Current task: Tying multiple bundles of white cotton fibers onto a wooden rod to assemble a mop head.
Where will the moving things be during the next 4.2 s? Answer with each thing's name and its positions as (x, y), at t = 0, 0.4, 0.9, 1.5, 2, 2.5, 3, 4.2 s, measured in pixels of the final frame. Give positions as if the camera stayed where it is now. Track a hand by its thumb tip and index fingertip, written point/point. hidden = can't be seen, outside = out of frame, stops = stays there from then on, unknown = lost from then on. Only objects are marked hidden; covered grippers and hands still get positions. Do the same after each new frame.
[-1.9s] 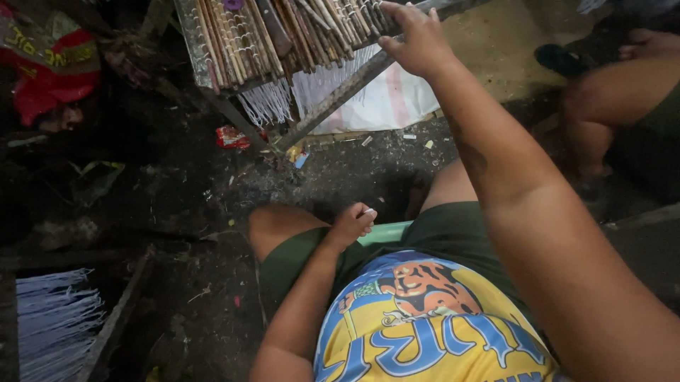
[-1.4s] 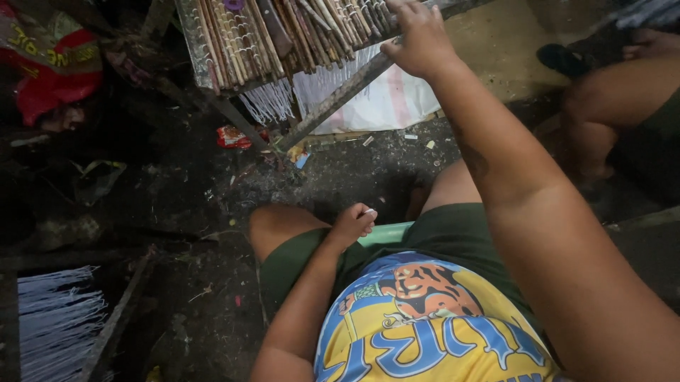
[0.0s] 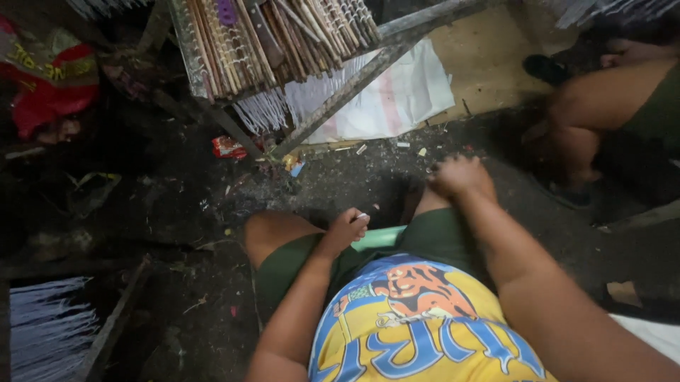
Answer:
small white folded piece: (362, 216) (361, 216) (360, 218) (358, 216) (370, 220) (384, 226) (364, 228) (370, 210)
left hand: (367, 217)/(365, 222) (366, 217)/(363, 221) (365, 218)/(363, 223) (364, 218)/(362, 221) (374, 221)/(371, 224) (388, 229)/(385, 230) (371, 232)/(367, 232) (373, 212)/(374, 214)
right hand: (427, 181)/(437, 175) (431, 169)/(434, 165) (434, 170)/(434, 165) (432, 170)/(436, 163) (413, 173)/(418, 168) (395, 175)/(400, 168) (369, 162)/(371, 152) (397, 152)/(399, 151)

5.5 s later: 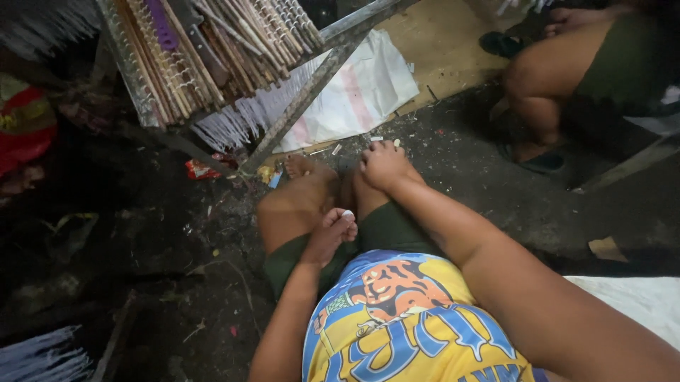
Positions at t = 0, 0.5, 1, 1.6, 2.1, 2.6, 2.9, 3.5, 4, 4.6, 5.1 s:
small white folded piece: (347, 214) (345, 214) (369, 216) (373, 228) (376, 225) (373, 229) (365, 232) (363, 226) (363, 217) (356, 216) (357, 217)
left hand: (351, 216)/(352, 217) (350, 216)/(350, 216) (378, 217)/(376, 213) (379, 235)/(380, 228) (383, 233)/(383, 222) (380, 239)/(373, 232) (372, 242)/(364, 234) (375, 247)/(367, 226) (362, 227)/(361, 221) (363, 222)/(360, 210) (361, 219)/(358, 209)
right hand: (361, 164)/(365, 160) (368, 164)/(372, 160) (386, 169)/(387, 161) (364, 168)/(363, 158) (359, 172)/(356, 160) (368, 162)/(374, 156) (364, 166)/(368, 160) stops

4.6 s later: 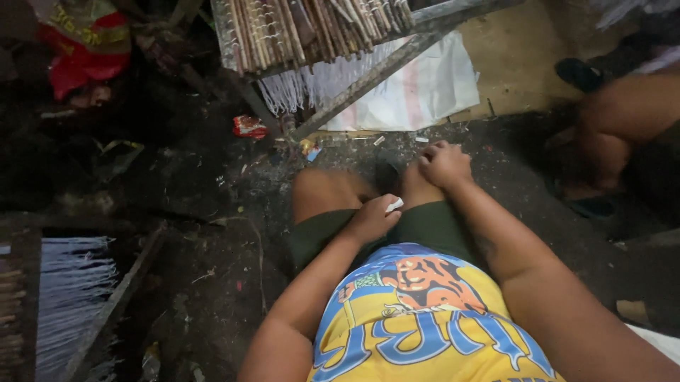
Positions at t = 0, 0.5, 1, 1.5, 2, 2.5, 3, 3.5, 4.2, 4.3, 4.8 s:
right hand: (419, 158)/(424, 156) (417, 159)/(422, 156) (411, 160)/(414, 156) (416, 158)/(419, 156) (420, 158)/(423, 155) (414, 158)/(417, 154) (412, 158)/(414, 154) (421, 157)/(424, 153) outside outside (628, 68)/(626, 64)

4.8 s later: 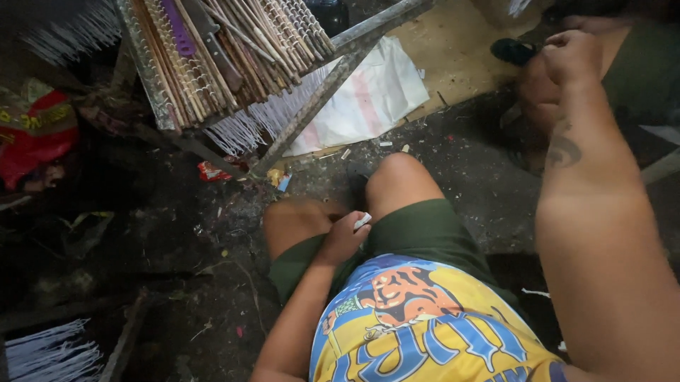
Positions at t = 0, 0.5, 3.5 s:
small white folded piece: (362, 221) (361, 220) (112, 123)
left hand: (368, 224)/(367, 222) (367, 224)/(367, 222) (121, 146)/(117, 111)
right hand: (547, 46)/(546, 42) (555, 46)/(553, 43) (473, 7)/(394, 12)

